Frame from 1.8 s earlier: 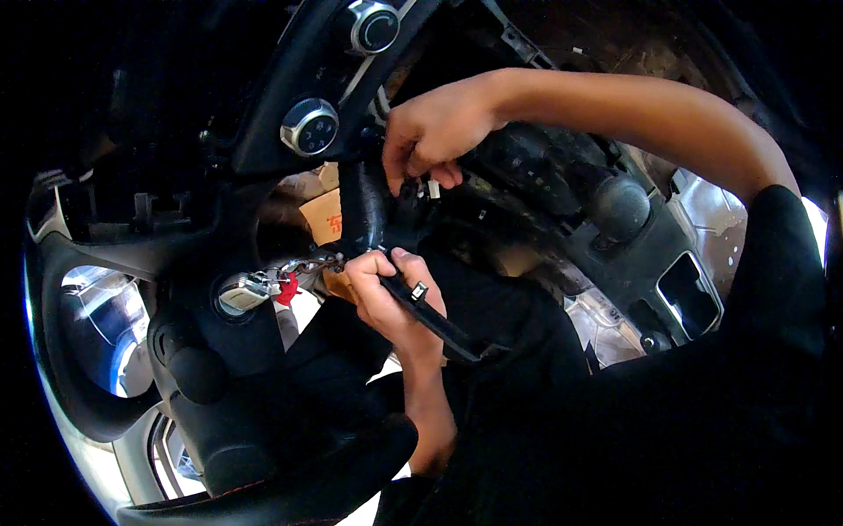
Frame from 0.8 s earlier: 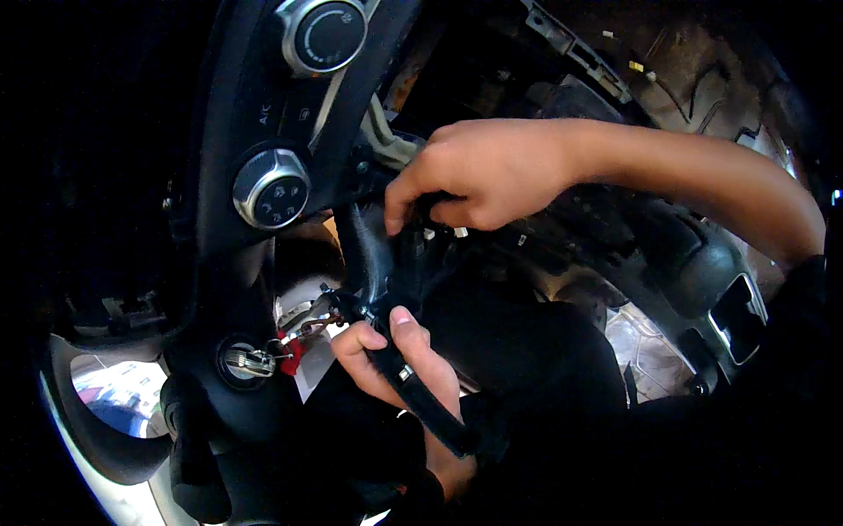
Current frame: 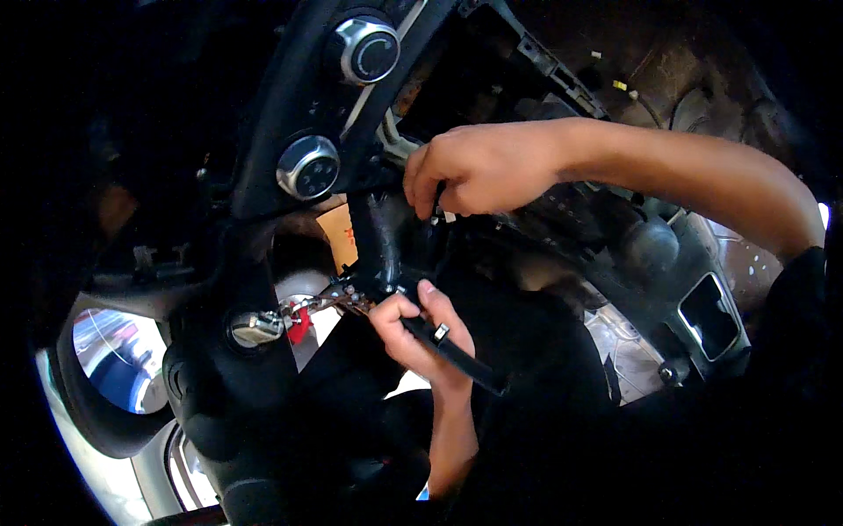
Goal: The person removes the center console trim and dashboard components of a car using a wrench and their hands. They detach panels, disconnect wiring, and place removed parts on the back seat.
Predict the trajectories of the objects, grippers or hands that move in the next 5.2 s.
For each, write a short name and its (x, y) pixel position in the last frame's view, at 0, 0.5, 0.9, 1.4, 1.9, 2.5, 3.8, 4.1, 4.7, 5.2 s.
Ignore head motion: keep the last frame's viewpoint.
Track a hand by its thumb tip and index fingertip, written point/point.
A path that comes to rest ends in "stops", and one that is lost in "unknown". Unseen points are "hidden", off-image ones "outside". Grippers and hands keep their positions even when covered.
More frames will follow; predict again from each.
black trim panel with silver edge: (387, 272) (405, 255) (416, 252) (417, 248) (401, 255) (398, 270) (397, 255) (403, 251) (404, 253) (406, 258)
left hand: (424, 282)/(415, 309) (455, 270)/(443, 289) (473, 266)/(458, 276) (490, 265)/(468, 266) (458, 263)/(440, 275) (431, 270)/(418, 294) (442, 272)/(423, 293) (447, 268)/(432, 292) (446, 267)/(432, 293) (451, 271)/(435, 304)
right hand: (449, 205)/(435, 212) (461, 187)/(452, 192) (462, 182)/(458, 182) (450, 171)/(455, 163) (438, 147)/(440, 151) (685, 169)/(693, 180) (421, 205)/(444, 198) (423, 194)/(453, 186) (425, 207)/(446, 209) (417, 185)/(440, 199)

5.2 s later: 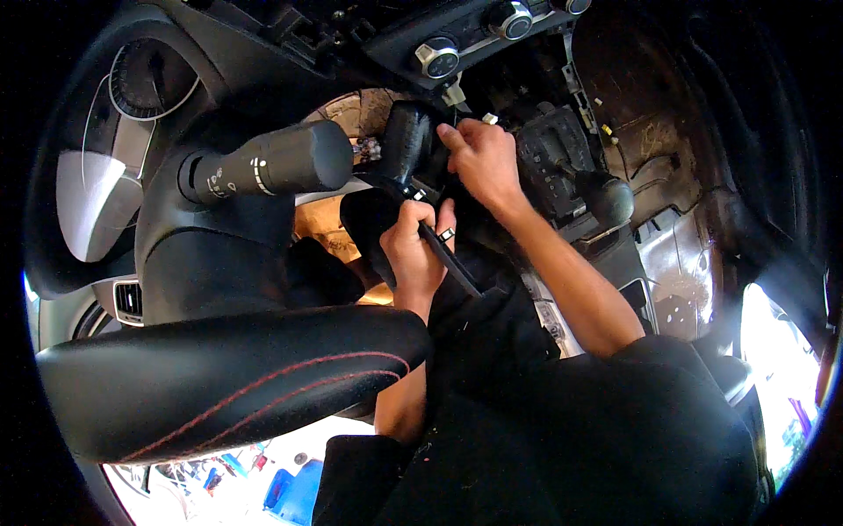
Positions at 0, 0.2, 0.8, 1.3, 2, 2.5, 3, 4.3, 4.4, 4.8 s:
black trim panel with silver edge: (411, 180) (407, 178) (414, 174) (397, 167) (414, 171) (417, 170) (414, 168) (414, 165) (407, 166) (400, 162)
left hand: (449, 201)/(428, 222) (447, 199)/(427, 218) (440, 194)/(385, 182) (438, 169)/(424, 163) (452, 168)/(435, 163) (448, 169)/(431, 161) (448, 171)/(426, 164) (444, 172)/(423, 167) (441, 171)/(421, 166) (434, 169)/(411, 157)
right hand: (443, 128)/(451, 147) (444, 125)/(455, 143) (435, 130)/(440, 148) (474, 173)/(480, 166) (451, 145)/(467, 143) (454, 142)/(463, 138) (461, 154)/(463, 143) (456, 155)/(465, 144) (460, 155)/(464, 143) (455, 151)/(451, 144)

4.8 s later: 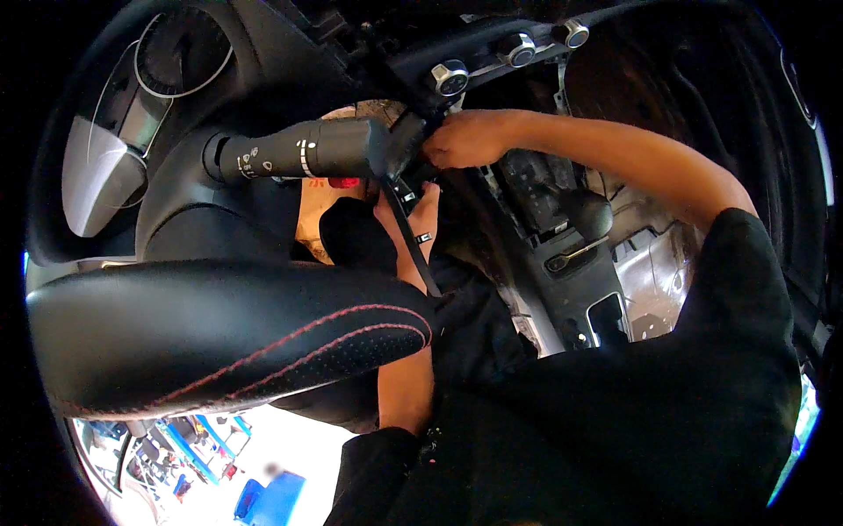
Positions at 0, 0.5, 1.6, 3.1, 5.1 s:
black trim panel with silver edge: (402, 171) (405, 172) (406, 167) (384, 185) (384, 185)
left hand: (428, 181)/(407, 169) (434, 184)/(414, 167) (432, 181)/(407, 159) (548, 218)/(569, 239) unknown
right hand: (448, 167)/(444, 160) (447, 168)/(436, 161) (456, 161)/(442, 155) (670, 334)/(666, 324) (564, 345)/(578, 321)

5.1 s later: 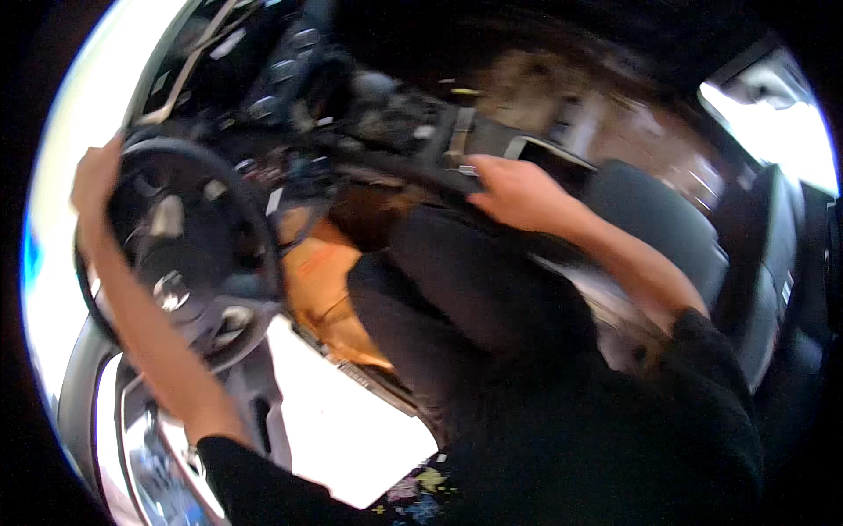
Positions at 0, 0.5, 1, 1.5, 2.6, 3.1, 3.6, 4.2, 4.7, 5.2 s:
metal forked pry tool: hidden (739, 381) (739, 381) (739, 381) (742, 365) (709, 272) (526, 68) (453, 119) (486, 140) (438, 84)
right hand: (472, 198)/(470, 172) (704, 266)/(705, 259) (761, 278)/(764, 279) (743, 370)/(752, 380) (743, 368)/(742, 374) (763, 350)/(764, 352) (546, 87)/(541, 70) (468, 142)/(469, 130) (487, 159)/(487, 148) (439, 96)/(416, 73)

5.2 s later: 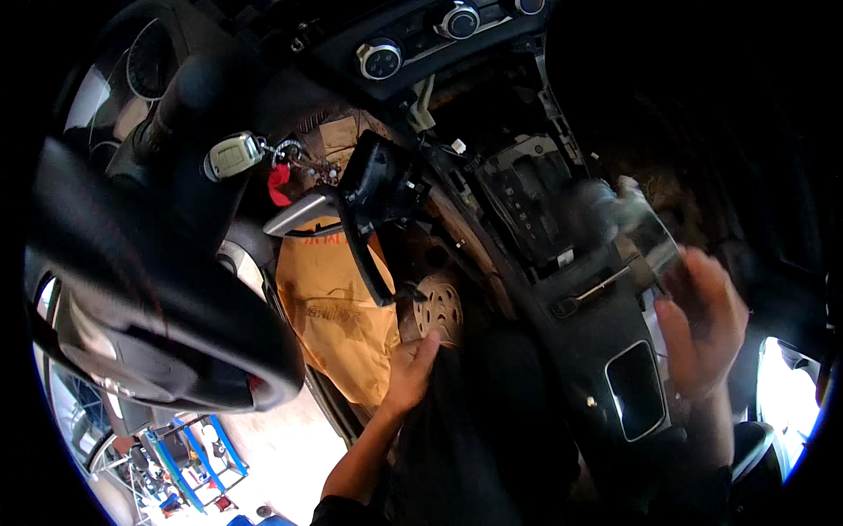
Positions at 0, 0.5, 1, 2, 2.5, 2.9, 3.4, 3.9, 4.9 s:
black trim panel with silver edge: (362, 200) (358, 204) (362, 201) (354, 212) (348, 207) (362, 210) (356, 206) (344, 209) (347, 210)
metal forked pry tool: (655, 243) (506, 111) (487, 92) (488, 113) (523, 173) (510, 113) (400, 164) (395, 153) (390, 161)
left hand: (436, 334)/(443, 357) (308, 217)/(365, 206) (376, 250)/(362, 190) (382, 267)/(359, 200) (396, 267)/(371, 200) (394, 267)/(367, 196) (381, 264)/(356, 195) (364, 265)/(355, 201) (370, 269)/(355, 205)
right hand: (660, 302)/(673, 249) (481, 124)/(441, 123) (461, 120)/(439, 129) (461, 147)/(427, 134) (420, 209)/(434, 200) (475, 135)/(486, 123) (426, 163)/(429, 158) (402, 166)/(419, 158) (398, 177)/(427, 177)

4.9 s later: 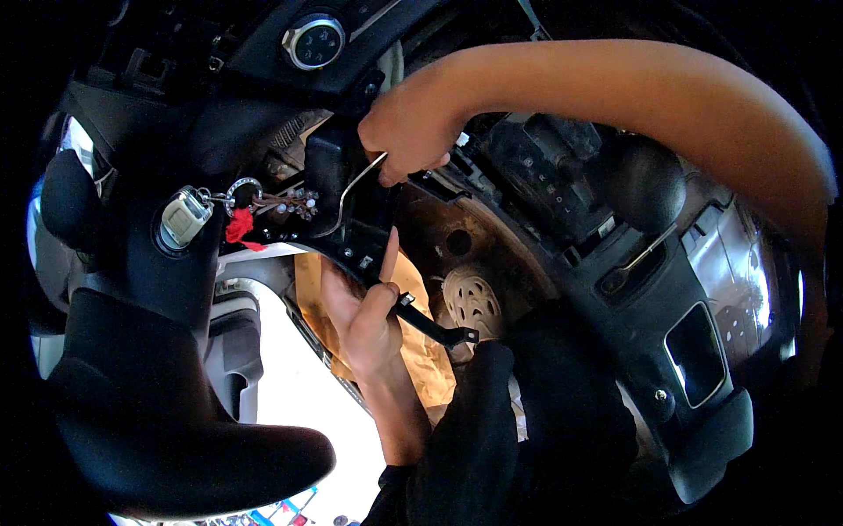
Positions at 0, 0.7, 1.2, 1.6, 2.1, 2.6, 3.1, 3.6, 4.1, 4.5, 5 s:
black trim panel with silver edge: (342, 230) (348, 228) (347, 230) (347, 230) (345, 233) (344, 232) (343, 233) (345, 232) (372, 222) (377, 225) (378, 234)
metal forked pry tool: (375, 162) (368, 168) (370, 165) (367, 166) (372, 155) (373, 140) (377, 152) (384, 152) (580, 251) (562, 310) (547, 287)
left hand: (385, 292)/(350, 220) (388, 290)/(361, 219) (390, 287)/(351, 216) (390, 286)/(351, 214) (387, 289)/(351, 221) (387, 290)/(350, 219) (384, 289)/(350, 223) (375, 276)/(354, 221) (461, 239)/(393, 203) (474, 253)/(398, 216) (479, 263)/(396, 224)
right hand: (391, 178)/(425, 169) (412, 175)/(426, 160) (401, 171)/(427, 175) (387, 174)/(414, 174) (404, 172)/(422, 176) (395, 159)/(410, 164) (393, 161)/(401, 155) (415, 158)/(407, 152) (580, 295)/(556, 264) (507, 273)/(497, 238) (471, 242)/(471, 241)

